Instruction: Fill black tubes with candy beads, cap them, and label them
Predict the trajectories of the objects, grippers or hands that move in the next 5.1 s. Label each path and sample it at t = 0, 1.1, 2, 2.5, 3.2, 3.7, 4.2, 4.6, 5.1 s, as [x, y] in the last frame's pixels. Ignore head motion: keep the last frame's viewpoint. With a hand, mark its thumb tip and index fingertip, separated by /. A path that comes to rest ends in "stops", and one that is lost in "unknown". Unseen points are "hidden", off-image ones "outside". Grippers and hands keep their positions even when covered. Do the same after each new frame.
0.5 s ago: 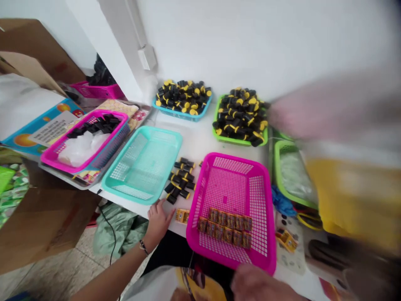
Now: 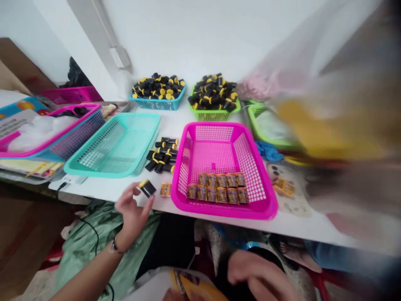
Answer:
black tube with yellow cap: [147, 188] outside hidden hidden [211, 280] outside [192, 283] [191, 296] [177, 275]
yellow printed label sleeve: [165, 191] [165, 191] [170, 190] [181, 241] [194, 284] [177, 274] [177, 281] [181, 296] [170, 273]
left hand: [153, 195]/[144, 186] [163, 205]/[166, 200] [171, 196]/[167, 202] [173, 245]/[174, 238] [184, 289]/[203, 261] outside/[195, 270] [186, 290]/[187, 281] outside [186, 300]/[184, 256]
right hand: [248, 281]/[233, 277] outside/[220, 299] [239, 219]/[244, 208] unknown

